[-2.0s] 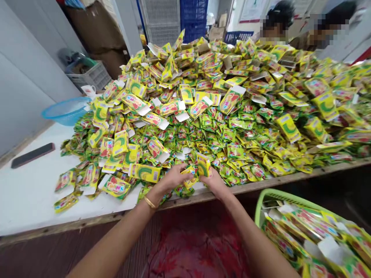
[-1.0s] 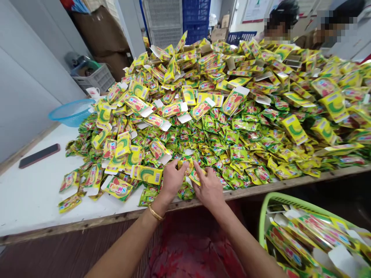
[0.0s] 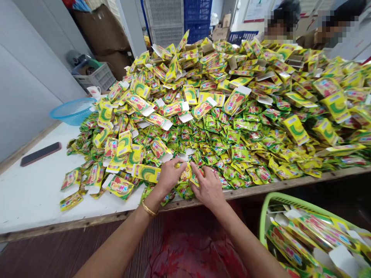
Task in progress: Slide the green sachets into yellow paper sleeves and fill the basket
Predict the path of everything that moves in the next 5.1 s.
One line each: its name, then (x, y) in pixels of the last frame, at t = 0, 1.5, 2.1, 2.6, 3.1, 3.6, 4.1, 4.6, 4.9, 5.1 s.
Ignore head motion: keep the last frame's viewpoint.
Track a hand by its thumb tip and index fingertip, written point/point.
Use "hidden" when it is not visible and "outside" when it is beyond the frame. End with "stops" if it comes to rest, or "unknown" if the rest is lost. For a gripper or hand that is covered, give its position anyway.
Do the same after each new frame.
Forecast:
yellow paper sleeve: (193, 175) (193, 177) (194, 178) (361, 233) hidden hidden hidden hidden hidden hidden
bunch of green sachets: hidden hidden hidden hidden hidden (200, 165) (187, 168) (194, 164) (194, 165) (179, 167)
left hand: (185, 163)/(186, 166) (191, 170)/(191, 167) (202, 174)/(198, 183) (193, 168)/(192, 171) (182, 162)/(185, 162) (200, 167)/(200, 161) (189, 164)/(187, 166) (192, 163)/(191, 161) (193, 166)/(190, 163) (179, 164)/(181, 170)
right hand: (191, 181)/(192, 163) (191, 181)/(195, 163) (189, 183)/(194, 163) (341, 231)/(349, 206) (288, 204)/(289, 188) (217, 182)/(213, 171) (208, 148)/(204, 152) (202, 160)/(201, 164) (192, 166)/(193, 165) unknown

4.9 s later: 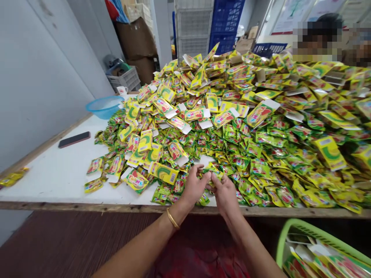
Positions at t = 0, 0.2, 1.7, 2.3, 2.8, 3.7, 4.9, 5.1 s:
yellow paper sleeve: (163, 173) (163, 173) (202, 184) (204, 183) (204, 185) (207, 185) hidden hidden
bunch of green sachets: (210, 172) (195, 172) (193, 170) (196, 173) (199, 173) hidden hidden hidden
left hand: (209, 173)/(205, 169) (196, 169)/(196, 175) (195, 170)/(194, 171) (197, 169)/(196, 173) (202, 176)/(204, 179) (208, 184)/(207, 184) (209, 181)/(209, 182) (201, 171)/(204, 169)

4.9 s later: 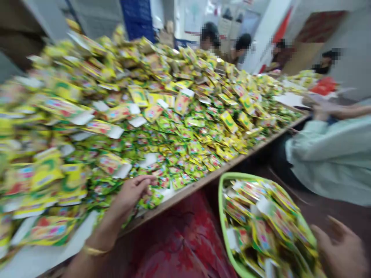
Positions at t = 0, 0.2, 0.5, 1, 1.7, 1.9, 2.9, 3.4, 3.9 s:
yellow paper sleeve: (114, 164) (114, 164) (114, 164) (114, 164) (114, 164) (114, 164) (108, 165) (111, 171) (135, 165)
bunch of green sachets: hidden hidden hidden (157, 150) (155, 169) (155, 171) (94, 191) hidden hidden
left hand: (151, 178)/(155, 178) (145, 171)/(149, 167) (156, 168)/(153, 167) (161, 145)/(161, 150) (151, 165)/(148, 168) (153, 170)/(149, 176) (110, 181)/(106, 190) unknown

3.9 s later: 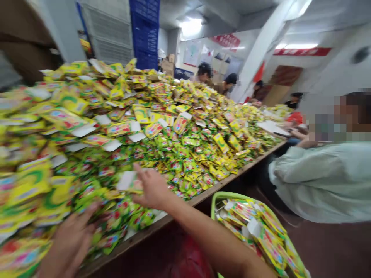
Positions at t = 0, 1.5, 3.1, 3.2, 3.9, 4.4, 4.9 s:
yellow paper sleeve: (130, 182) (139, 200) (256, 251) (258, 260) hidden hidden hidden
bunch of green sachets: hidden hidden hidden hidden hidden (145, 175) (167, 184)
right hand: (128, 198)/(133, 167) (136, 215)/(139, 185) (258, 269)/(260, 235) (262, 274)/(266, 242) unknown

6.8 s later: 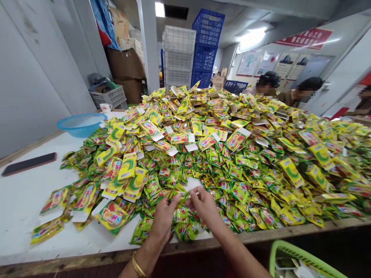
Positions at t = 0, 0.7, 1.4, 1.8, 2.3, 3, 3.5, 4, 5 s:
yellow paper sleeve: (208, 141) (210, 145) (198, 175) (187, 206) (185, 211) (188, 213) (188, 215) (190, 213) (190, 211)
bunch of green sachets: (179, 198) (168, 215) (165, 210) (162, 210) (157, 207) (175, 197) (179, 202) (183, 196) hidden
left hand: (180, 194)/(181, 194) (169, 214)/(168, 209) (168, 210)/(166, 207) (165, 207)/(164, 206) (162, 205)/(160, 206) (176, 197)/(175, 196) (180, 205)/(184, 205) (184, 202)/(187, 197) (184, 201)/(184, 198)
right hand: (191, 185)/(191, 192) (211, 149)/(207, 146) (201, 168)/(205, 164) (180, 209)/(182, 200) (190, 206)/(179, 200) (187, 218)/(184, 197) (186, 221)/(183, 200) (188, 218)/(190, 196) (187, 217)/(189, 195)

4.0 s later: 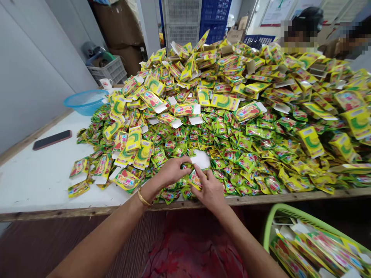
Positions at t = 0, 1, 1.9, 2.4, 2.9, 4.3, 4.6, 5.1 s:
yellow paper sleeve: (195, 179) (195, 178) (196, 176) (207, 180) (340, 264) hidden hidden hidden
bunch of green sachets: hidden hidden hidden hidden hidden hidden (173, 155) (155, 169)
left hand: (189, 169)/(193, 166) (189, 169)/(189, 167) (192, 170)/(194, 170) (201, 169)/(196, 175) (209, 184)/(204, 182) (183, 158)/(183, 159) (174, 152)/(174, 156) (158, 165)/(158, 171)
right hand: (193, 183)/(195, 165) (193, 183)/(194, 164) (194, 183)/(196, 165) (199, 188)/(207, 167) (324, 271)/(315, 238) (220, 202)/(214, 196) (200, 191)/(194, 186) (184, 169)/(180, 170)

